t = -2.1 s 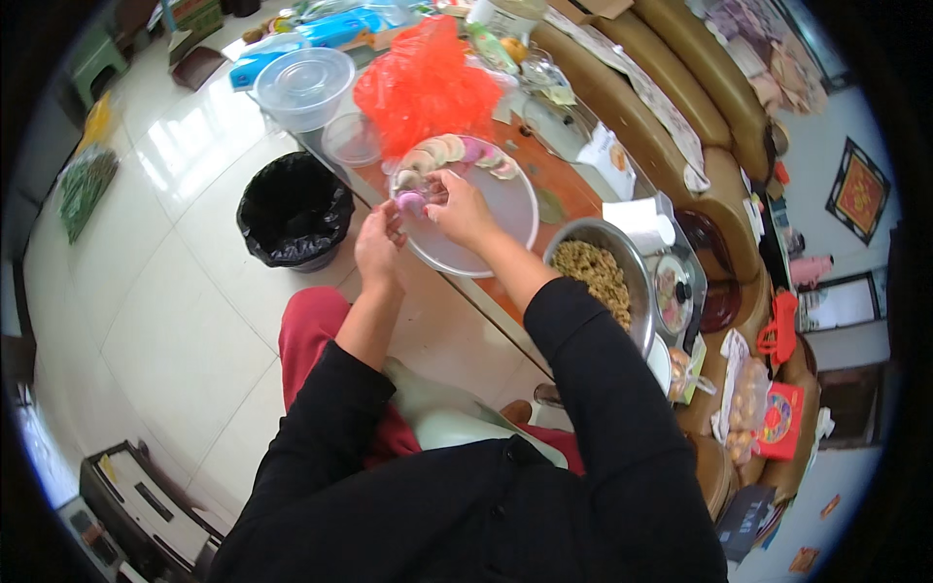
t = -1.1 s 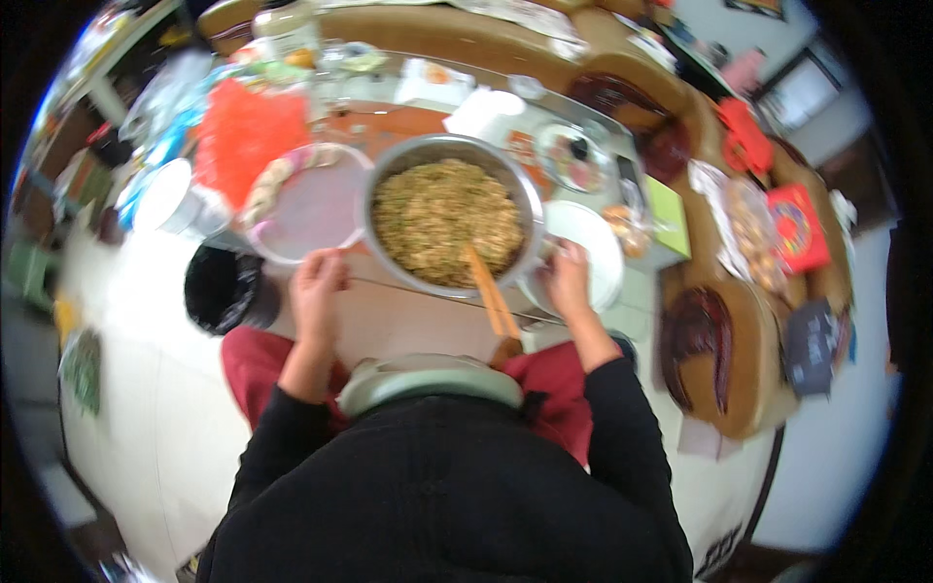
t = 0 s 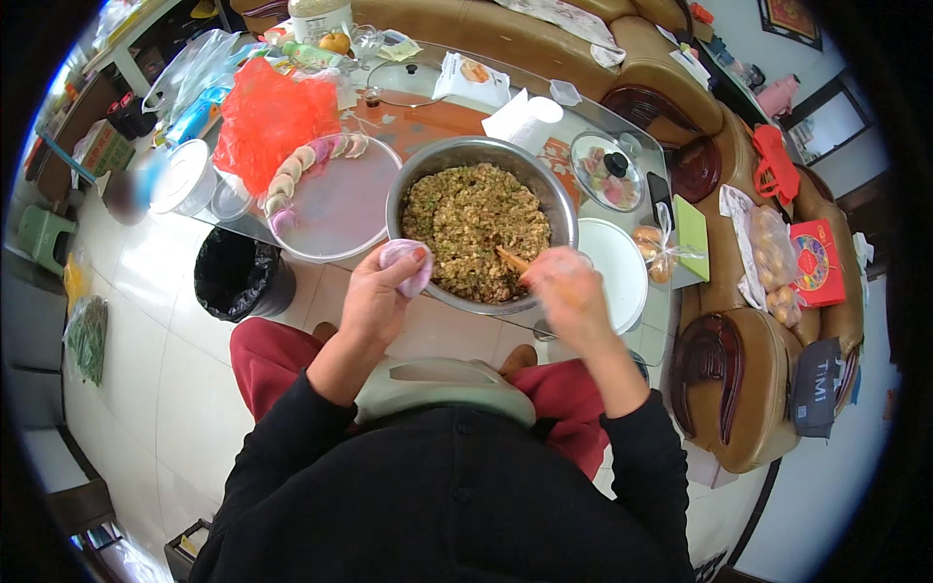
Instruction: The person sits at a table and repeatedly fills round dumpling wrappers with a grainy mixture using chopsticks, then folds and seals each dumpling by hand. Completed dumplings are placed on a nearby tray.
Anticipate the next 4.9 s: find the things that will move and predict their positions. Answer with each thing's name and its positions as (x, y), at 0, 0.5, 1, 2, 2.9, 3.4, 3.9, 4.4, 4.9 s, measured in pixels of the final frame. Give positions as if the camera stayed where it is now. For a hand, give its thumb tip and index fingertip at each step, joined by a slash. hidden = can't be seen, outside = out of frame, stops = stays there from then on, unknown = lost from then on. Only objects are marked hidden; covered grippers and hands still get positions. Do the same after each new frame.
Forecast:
wooden chopsticks: (516, 262) (566, 229) (571, 247) (584, 249) (596, 251) (540, 318) (563, 282) stops
pink marbled dumpling wrapper: (407, 267) (414, 277) (413, 256) (407, 244) (433, 236) (462, 246) (479, 261) (472, 272) (467, 278)
left hand: (413, 252)/(417, 240) (421, 274)/(425, 259) (401, 242)/(416, 229) (391, 229)/(409, 219) (420, 219)/(438, 212) (438, 198)/(480, 217) (443, 203)/(493, 234) (439, 209)/(494, 248) (431, 217)/(490, 253)
right hand: (537, 284)/(536, 277) (575, 224)/(573, 227) (610, 241)/(600, 245) (606, 238)/(596, 243) (635, 245)/(620, 248) (531, 342)/(551, 328) (635, 279)/(616, 285) (634, 270)/(617, 278) (633, 264)/(617, 273)

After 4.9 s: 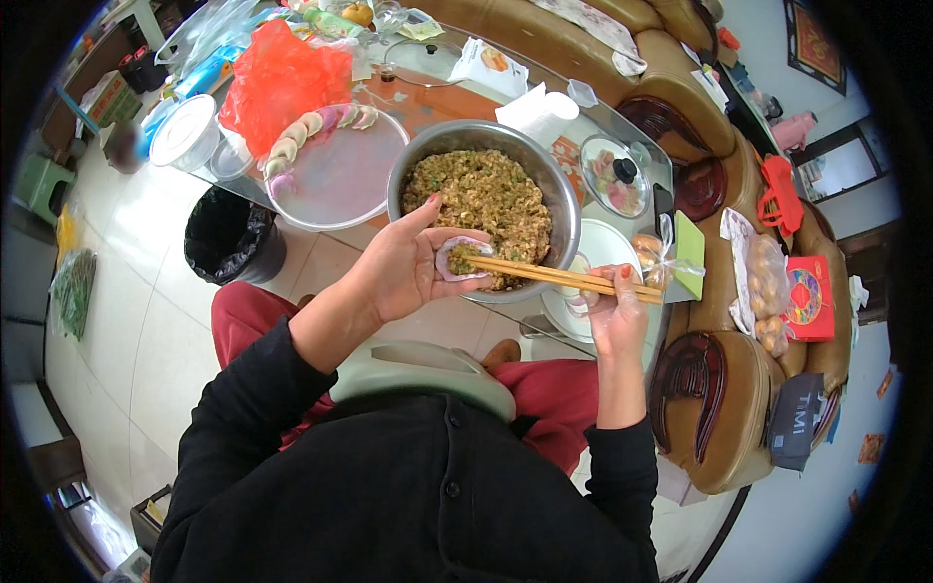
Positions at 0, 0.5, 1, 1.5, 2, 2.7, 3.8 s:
wooden chopsticks: (563, 277) (562, 267) (565, 268) (569, 287) (569, 280) (522, 321) (522, 321)
pink marbled dumpling wrapper: (464, 259) (464, 266) (459, 257) (465, 256) (450, 253) (474, 232) (484, 251)
left hand: (433, 195)/(488, 239) (430, 200)/(488, 247) (443, 218)/(479, 233) (460, 264)/(480, 240) (454, 250)/(468, 239) (470, 224)/(480, 215) (479, 248)/(485, 234)
right hand: (631, 268)/(614, 275) (630, 260)/(616, 265) (635, 265)/(621, 269) (637, 283)/(622, 288) (639, 275)/(625, 280) (501, 255)/(502, 233) (514, 251)/(512, 242)

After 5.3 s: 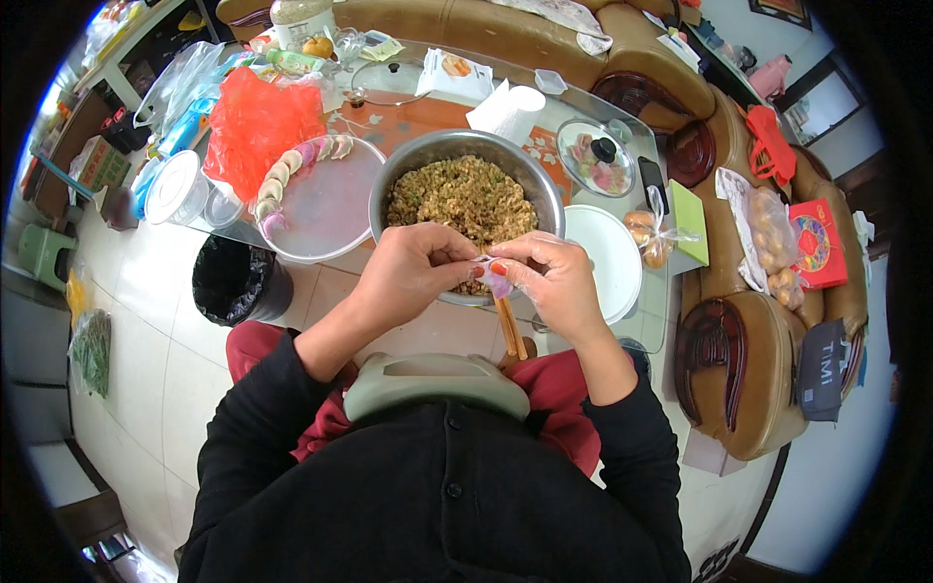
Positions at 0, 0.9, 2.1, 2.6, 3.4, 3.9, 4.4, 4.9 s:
pink marbled dumpling wrapper: (493, 275) (489, 252) (474, 270) (480, 261) (472, 246) (468, 239) (467, 241) (474, 239)
left hand: (472, 272)/(468, 261) (486, 257)/(496, 240) (482, 269)/(485, 274) (483, 281)/(486, 270) (481, 261)/(483, 240) (472, 251)/(467, 228) (458, 237)/(465, 229) (460, 235)/(462, 229)
right hand: (502, 267)/(500, 260) (507, 233)/(502, 228) (492, 237)/(487, 244) (489, 246)/(487, 246) (499, 249)/(499, 249) (501, 252)/(499, 247) (496, 254)/(496, 244) (478, 256)/(476, 223)

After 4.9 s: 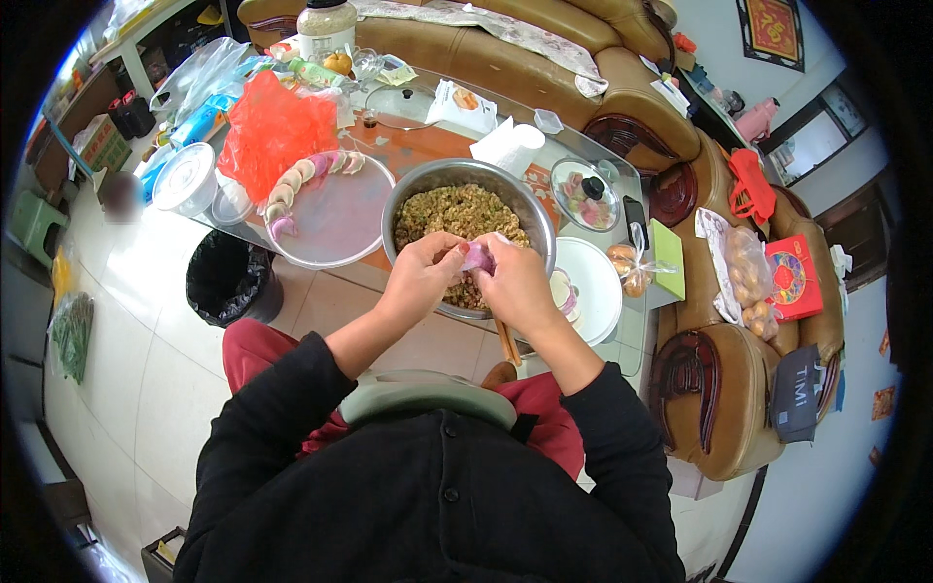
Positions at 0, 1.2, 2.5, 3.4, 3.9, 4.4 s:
pink marbled dumpling wrapper: (477, 258) (468, 266) (466, 269) (463, 280) (457, 294) (448, 324)
left hand: (465, 253)/(466, 248) (469, 270)/(467, 251) (461, 267)/(462, 251) (453, 275)/(454, 263) (454, 286)/(460, 278) (451, 311)/(458, 306)
right hand: (479, 274)/(479, 244) (493, 260)/(491, 259) (499, 273)/(496, 258) (486, 275)/(483, 261) (478, 281)/(478, 277) (469, 298)/(467, 297)

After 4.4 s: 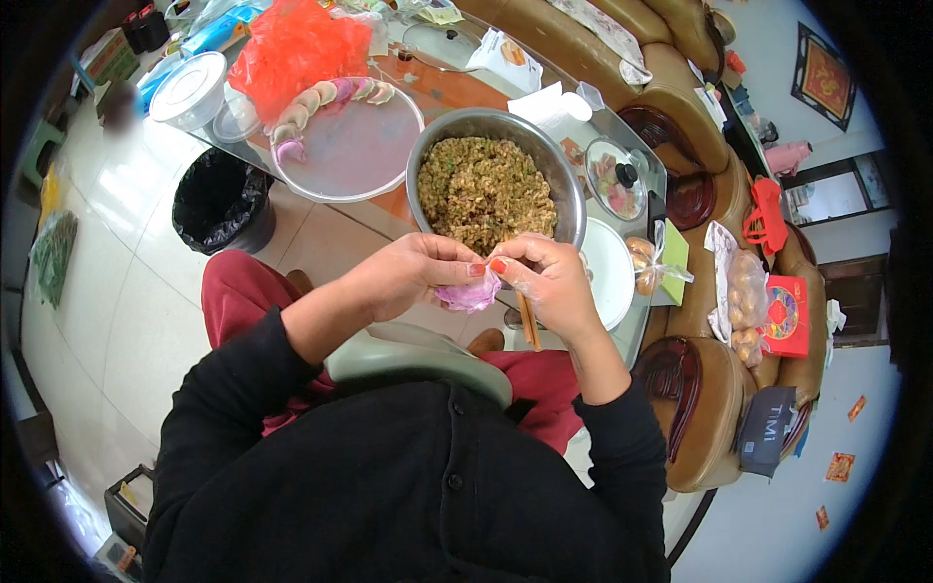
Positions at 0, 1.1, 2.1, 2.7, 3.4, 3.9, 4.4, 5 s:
wooden chopsticks: (528, 321) (528, 321) (528, 321) (528, 321) (528, 321) (509, 273) stops
round translucent tray: (348, 140) (348, 140) (348, 140) (348, 140) (348, 140) (348, 140) (351, 135) (354, 162)
pink marbled dumpling wrapper: (468, 290) (402, 184) (269, 168) (274, 165) (289, 157) stops
white dumpling wrapper: hidden hidden hidden hidden (573, 269) (572, 265) (586, 262) (603, 275)
left hand: (475, 277)/(483, 272) (406, 142)/(456, 153) (289, 185)/(293, 175) (311, 180)/(304, 176) (310, 186)/(309, 173) (471, 278)/(477, 273) (340, 187)/(331, 202) (295, 193)/(291, 190)
right hand: (497, 265)/(494, 263) (439, 195)/(431, 173) (319, 171)/(316, 161) (310, 164)/(314, 152) (585, 278)/(596, 271) (570, 272)/(575, 260) (586, 273)/(592, 268) (609, 280)/(616, 258)

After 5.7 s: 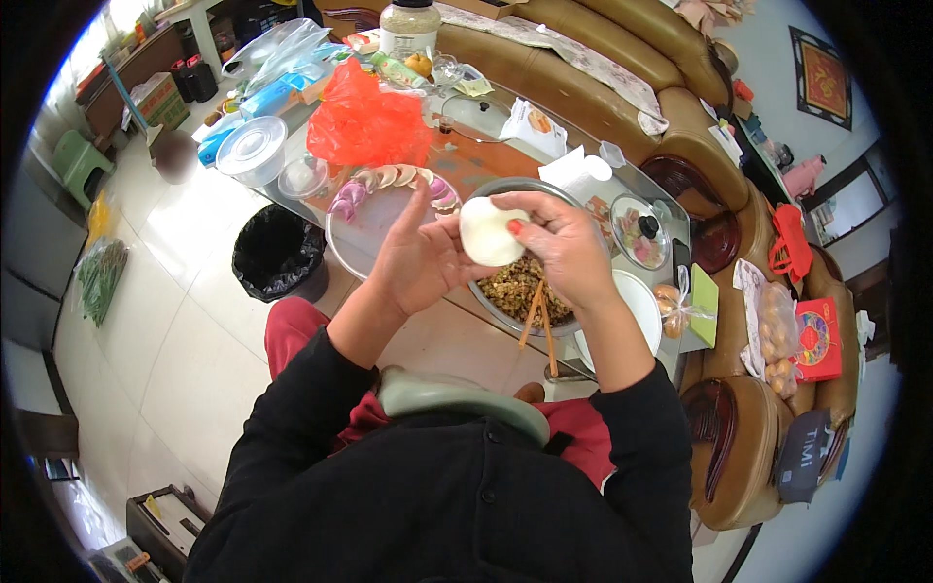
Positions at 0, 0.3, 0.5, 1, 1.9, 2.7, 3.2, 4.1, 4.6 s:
wooden chopsticks: (539, 321) (539, 321) (531, 331) (622, 270) (603, 284) (589, 276) (612, 288) (601, 304) (605, 302)
white dumpling wrapper: (493, 232) (479, 253) (476, 265) (416, 302) (468, 268) (461, 298) (474, 274) (479, 266) (478, 266)
left hand: (459, 204)/(490, 211) (471, 242)/(486, 236) (475, 245)/(485, 244) (412, 281)/(424, 283) (466, 254)/(473, 248) (453, 282)/(464, 278) (464, 257)/(479, 257) (465, 248)/(479, 249) (463, 249)/(480, 248)
right hand: (516, 228)/(497, 204) (580, 309)/(554, 271) (522, 352)/(517, 310) (630, 260)/(627, 261) (639, 282)/(631, 293) (598, 270)/(597, 276) (644, 284)/(637, 293) (610, 301)/(608, 305) (638, 298)/(630, 305)

